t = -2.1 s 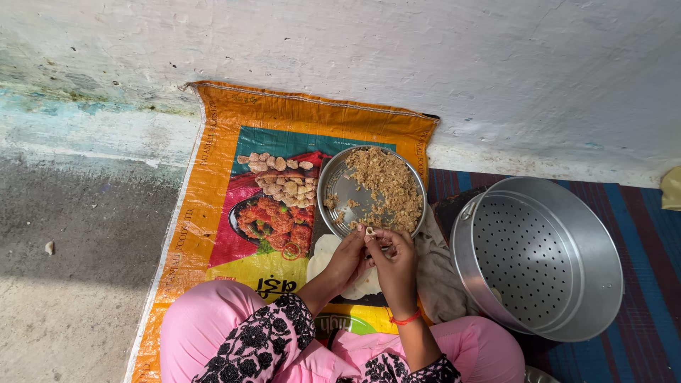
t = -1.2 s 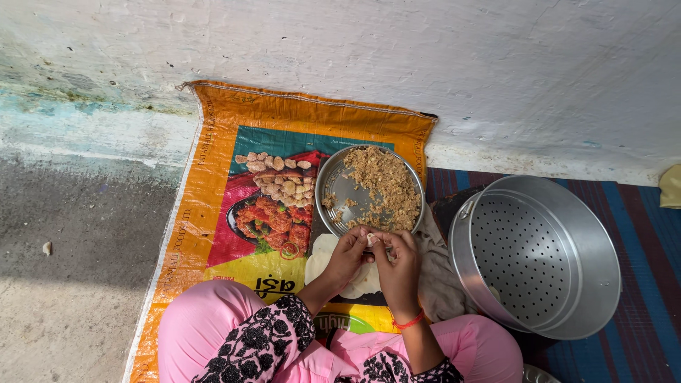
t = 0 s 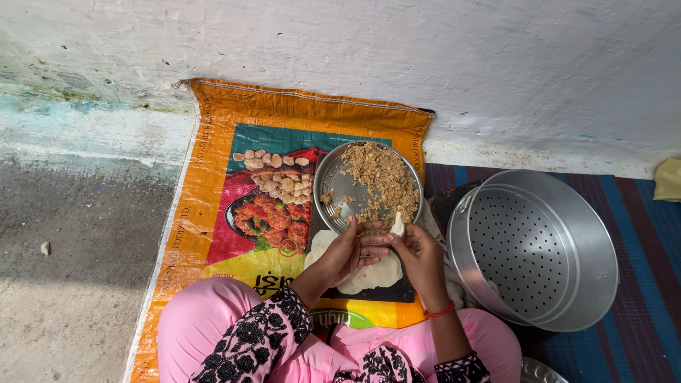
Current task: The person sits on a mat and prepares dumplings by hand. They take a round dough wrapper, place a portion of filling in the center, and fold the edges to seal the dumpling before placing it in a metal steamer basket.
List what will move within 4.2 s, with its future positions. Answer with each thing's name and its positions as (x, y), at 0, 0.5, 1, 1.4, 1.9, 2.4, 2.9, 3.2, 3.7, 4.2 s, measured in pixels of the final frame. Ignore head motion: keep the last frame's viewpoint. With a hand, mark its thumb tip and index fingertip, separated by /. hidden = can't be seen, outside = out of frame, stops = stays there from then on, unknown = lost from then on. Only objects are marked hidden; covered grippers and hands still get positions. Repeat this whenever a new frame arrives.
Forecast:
folded white dumpling: (397, 226) (482, 240) stops
white dough dumpling wrapper: hidden (382, 264) (379, 258) (374, 231) (348, 212) (344, 211) (345, 211) (352, 208) (358, 228) (358, 231)
left hand: (351, 217)/(381, 226) (326, 204)/(350, 209) (330, 207)/(351, 212) (353, 218)/(368, 234) (354, 213)/(352, 206) (338, 202)/(344, 205) (337, 201)/(347, 201) (349, 206)/(355, 206) (350, 208)/(362, 212) (357, 214)/(368, 220)
right hand: (390, 238)/(396, 229) (426, 251)/(428, 250) (380, 269)/(383, 267) (375, 249)/(375, 239) (388, 211)/(401, 202) (371, 232)/(361, 222) (369, 237)/(361, 228) (375, 214)/(372, 201) (363, 232)/(356, 216) (369, 232)/(368, 228)

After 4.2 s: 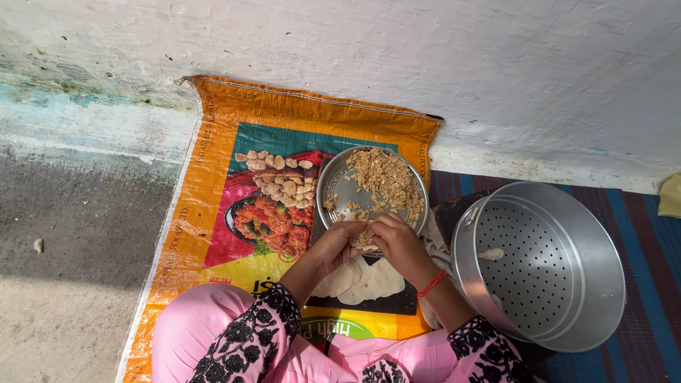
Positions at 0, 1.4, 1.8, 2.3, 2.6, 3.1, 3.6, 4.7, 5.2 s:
white dough dumpling wrapper: (363, 238) (368, 234) (370, 235) (370, 245) (369, 246) (373, 251) stops
left hand: (362, 221)/(373, 227) (369, 229)/(380, 228) (371, 234)/(379, 231) (376, 244)/(382, 242) (371, 241)/(378, 243) (377, 252)/(384, 248) (374, 250)/(382, 250) (375, 254)/(388, 251) (369, 247)/(385, 247)
right hand: (374, 240)/(373, 236) (394, 242)/(388, 233) (388, 242)/(389, 236) (385, 241)/(386, 236) (386, 248)/(383, 242) (385, 252)/(388, 246) (384, 262)/(385, 250) (385, 258)/(386, 253) (381, 263)/(383, 252)

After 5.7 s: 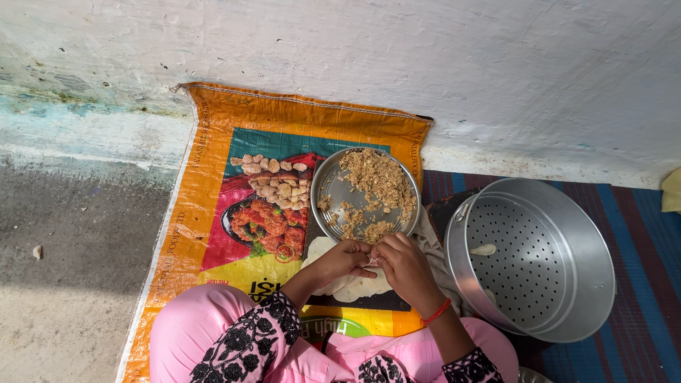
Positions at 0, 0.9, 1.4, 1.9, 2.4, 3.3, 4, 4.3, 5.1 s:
white dough dumpling wrapper: (372, 260) (369, 259) (365, 254) (364, 248) (366, 243) (523, 254) stops
white dough dumpling wrapper: hidden hidden hidden hidden hidden (377, 269) (403, 257) (358, 236) (352, 222)
left hand: (371, 259)/(383, 260) (362, 256)/(384, 241) (362, 227)/(384, 237) (338, 210)/(374, 229) (331, 205)/(372, 225) (324, 205)/(353, 208) (340, 215)/(364, 223) (346, 222)/(361, 228) (345, 214)/(354, 211)
right hand: (379, 259)/(378, 256) (376, 255)/(375, 251) (376, 258)/(372, 251) (366, 258)/(367, 254) (370, 249)/(375, 239) (369, 283)/(383, 276) (411, 248)/(407, 251) (370, 235)/(375, 227) (379, 240)/(373, 237)

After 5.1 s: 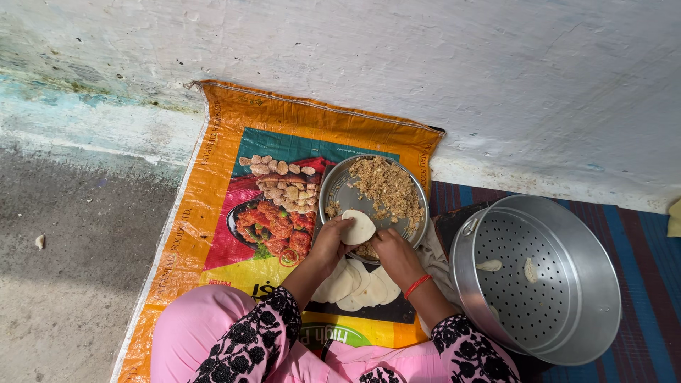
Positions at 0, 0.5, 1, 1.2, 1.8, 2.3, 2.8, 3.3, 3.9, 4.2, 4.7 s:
white dough dumpling wrapper: (358, 227) (360, 233) (357, 237) (359, 238) (359, 234) (360, 233) (361, 235) (364, 236) (369, 242) stops
left hand: (351, 218)/(360, 216) (349, 220)/(365, 223) (352, 220)/(366, 224) (355, 220)/(369, 223) (359, 224)/(364, 224) (363, 230)/(369, 226) (359, 225)/(368, 228) (367, 232)/(376, 229) (373, 240)/(378, 242) stops
right hand: (383, 247)/(377, 243) (369, 233)/(368, 222) (366, 240)/(362, 231) (372, 233)/(366, 224) (374, 235)/(374, 225) (372, 234)/(369, 226) (376, 236)/(372, 229) (381, 243)/(379, 237) (385, 244)/(386, 239) (381, 243)/(380, 242) (382, 246)/(381, 243)

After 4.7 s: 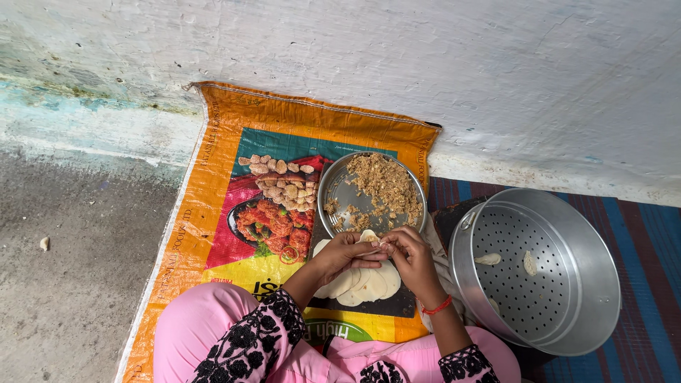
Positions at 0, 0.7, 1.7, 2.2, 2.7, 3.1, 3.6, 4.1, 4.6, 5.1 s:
white dough dumpling wrapper: (370, 242) (365, 245) (370, 255) (371, 257) (373, 257) (373, 257) (371, 257) (368, 259) (373, 260) (376, 249)
left hand: (375, 242)/(381, 245) (370, 241)/(379, 240) (367, 244)/(380, 247) (373, 256)/(388, 252) (372, 252)/(387, 248) (366, 256)/(381, 237) (369, 256)/(374, 230) (365, 249)/(385, 241) (364, 240)/(373, 232) (359, 234)/(378, 232)
right hand: (383, 245)/(382, 241) (379, 254)/(379, 242) (381, 257)/(383, 250) (385, 256)/(382, 254) (387, 259)/(382, 253) (387, 257)/(383, 254) (383, 259)/(382, 254) (376, 262)/(378, 256) (373, 267)/(377, 255) (387, 252)/(380, 238)

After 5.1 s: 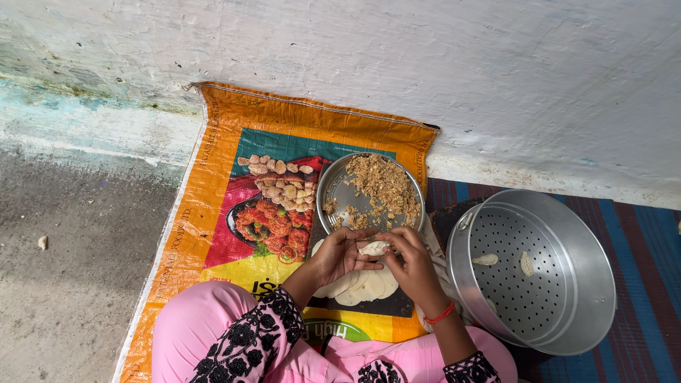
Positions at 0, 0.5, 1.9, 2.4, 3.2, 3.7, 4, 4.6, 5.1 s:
white dough dumpling wrapper: (375, 248) (393, 257) (551, 243) stops
white dough dumpling wrapper: hidden hidden (386, 276) (366, 270) (333, 207) (338, 215) (343, 220) stops
left hand: (357, 233)/(377, 231) (364, 256)/(384, 236) (307, 198)/(319, 191) (318, 203)/(332, 199) (339, 204)/(338, 197) (342, 208)/(343, 203) (341, 212)/(347, 211) (342, 215)/(342, 213) (343, 213)/(348, 212)
right hand: (385, 251)/(379, 236) (394, 266)/(394, 249) (321, 242)/(322, 240) (353, 278)/(354, 272) (356, 202)/(360, 196) (386, 243)/(394, 227) (373, 252)/(383, 230) (364, 248)/(366, 224) (378, 226)/(380, 217)

